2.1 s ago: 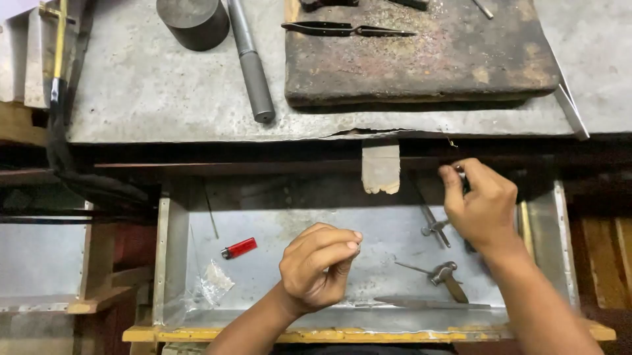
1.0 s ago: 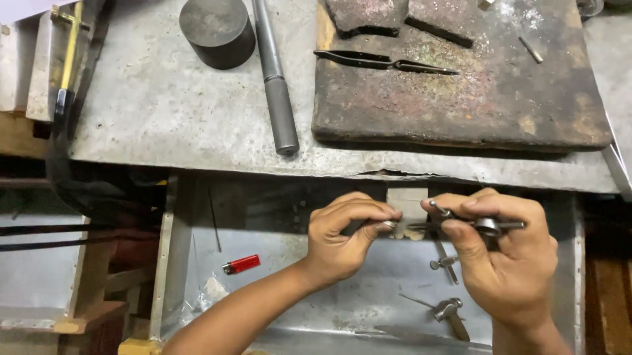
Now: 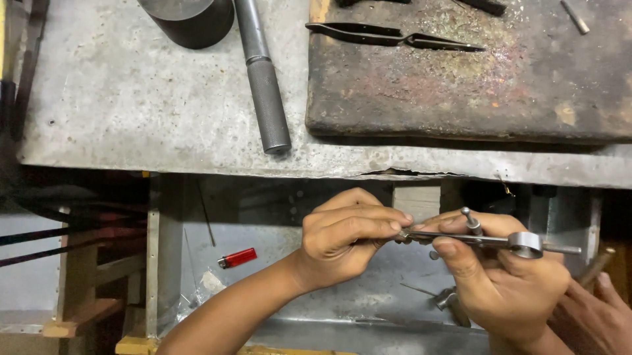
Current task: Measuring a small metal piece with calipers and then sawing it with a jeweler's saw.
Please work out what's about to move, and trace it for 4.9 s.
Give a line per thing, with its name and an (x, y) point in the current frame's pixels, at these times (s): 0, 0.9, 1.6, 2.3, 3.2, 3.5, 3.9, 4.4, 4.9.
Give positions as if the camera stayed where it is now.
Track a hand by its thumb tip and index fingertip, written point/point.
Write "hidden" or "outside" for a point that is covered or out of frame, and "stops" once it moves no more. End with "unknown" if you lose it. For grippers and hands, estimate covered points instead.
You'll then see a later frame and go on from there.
steel spring divider calipers: (486, 241) (484, 259) (494, 266) (489, 260) (495, 251) (492, 250) (490, 257) (485, 265) (490, 266)
right hand: (439, 238)/(453, 218) (423, 248)/(470, 217) (480, 237)/(476, 234) (474, 251)/(471, 228) (452, 244)/(471, 233) (446, 248)/(471, 234) (437, 253)/(469, 236) (426, 249)/(472, 235) (475, 247)/(470, 237)

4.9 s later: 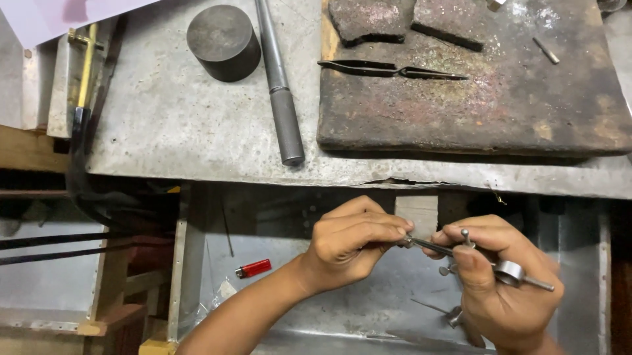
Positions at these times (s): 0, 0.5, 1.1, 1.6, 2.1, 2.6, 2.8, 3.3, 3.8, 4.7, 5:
steel spring divider calipers: (479, 262) (477, 265) (479, 255) (477, 248) (473, 246) (476, 250) (473, 250) (483, 237) (480, 236) (474, 233) (475, 230)
left hand: (403, 236)/(403, 235) (405, 235)/(404, 234) (403, 235)/(404, 234) (403, 234)/(405, 234) (405, 233)/(403, 234) (406, 235)/(402, 234) (407, 235)/(401, 232) (403, 234)/(394, 217) (404, 235)/(396, 220) (405, 236)/(399, 227) (404, 233)/(401, 226)
right hand: (465, 245)/(461, 237) (464, 260)/(463, 239) (428, 251)/(436, 240) (425, 246)/(433, 232) (435, 237)/(441, 222) (459, 235)/(464, 230) (439, 244)/(465, 225) (446, 233)/(453, 226) (442, 235)/(445, 228) (428, 236)/(431, 229) (431, 234)/(432, 227)

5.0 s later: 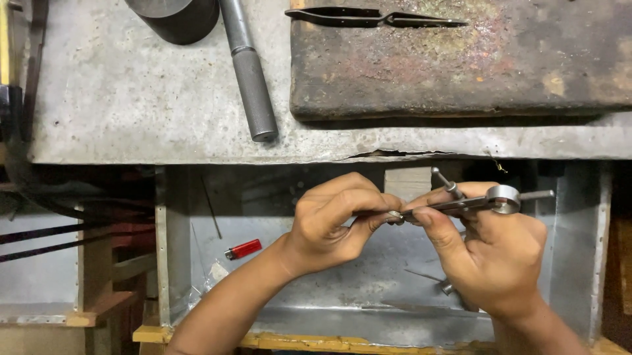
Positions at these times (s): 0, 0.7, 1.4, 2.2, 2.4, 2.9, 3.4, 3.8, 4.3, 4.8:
steel spring divider calipers: (472, 203) (474, 200) (476, 204) (473, 213) (472, 210) (476, 207) (473, 214) (479, 204) (491, 205) (485, 209)
left hand: (394, 211)/(390, 203) (396, 214)/(387, 205) (393, 215)/(383, 203) (395, 211)/(391, 208) (394, 208)/(389, 210) (396, 212)/(388, 209) (391, 205)/(389, 209) (396, 214)/(388, 211) (403, 237)/(399, 214) (401, 229)/(391, 216)
right hand: (423, 210)/(424, 202) (425, 205)/(429, 200) (428, 204)/(428, 203) (425, 215)/(436, 205) (425, 212)/(431, 204) (426, 211)/(430, 202) (423, 214)/(438, 203) (428, 206)/(428, 203) (439, 204)/(432, 207) (435, 214)/(450, 209)

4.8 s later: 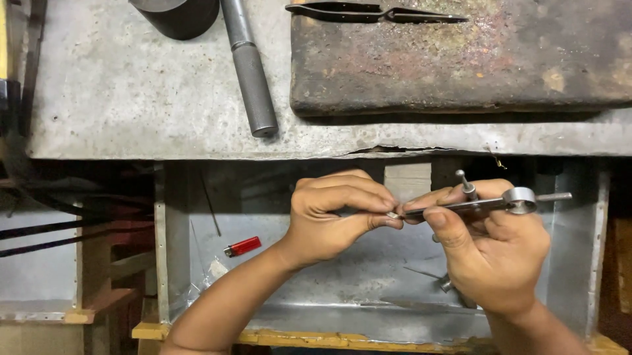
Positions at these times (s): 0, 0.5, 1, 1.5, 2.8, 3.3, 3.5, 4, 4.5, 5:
steel spring divider calipers: (484, 204) (478, 207) (475, 207) (471, 210) (471, 208) (472, 214) (477, 206) (474, 209) (471, 211) (476, 199)
left hand: (401, 224)/(390, 211) (403, 218)/(393, 211) (401, 218)/(391, 216) (398, 212)/(392, 218) (394, 209)/(391, 218) stops
right hand: (434, 209)/(449, 204) (425, 213)/(443, 204) (423, 212)/(436, 201) (421, 210)/(430, 204) (421, 213)/(435, 202) (422, 212)/(438, 201) (428, 206)/(434, 202) (423, 212)/(436, 204) (421, 212)/(432, 205) (427, 204)/(436, 198)

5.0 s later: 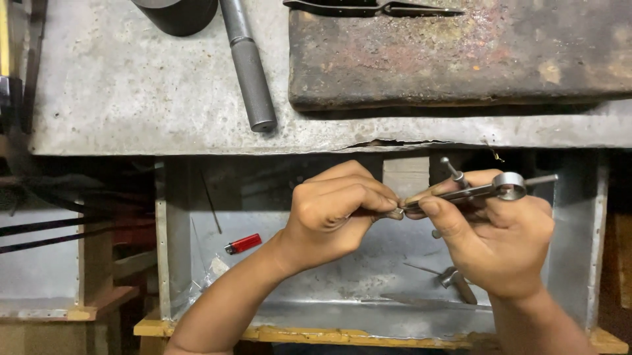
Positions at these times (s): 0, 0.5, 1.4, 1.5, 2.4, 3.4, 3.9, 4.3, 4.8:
left hand: (393, 201)/(390, 212) (398, 208)/(384, 205) (400, 208)/(387, 213) (400, 207)/(388, 214) (397, 205)/(388, 210) (400, 215)/(397, 195) (401, 216)/(397, 205) stops

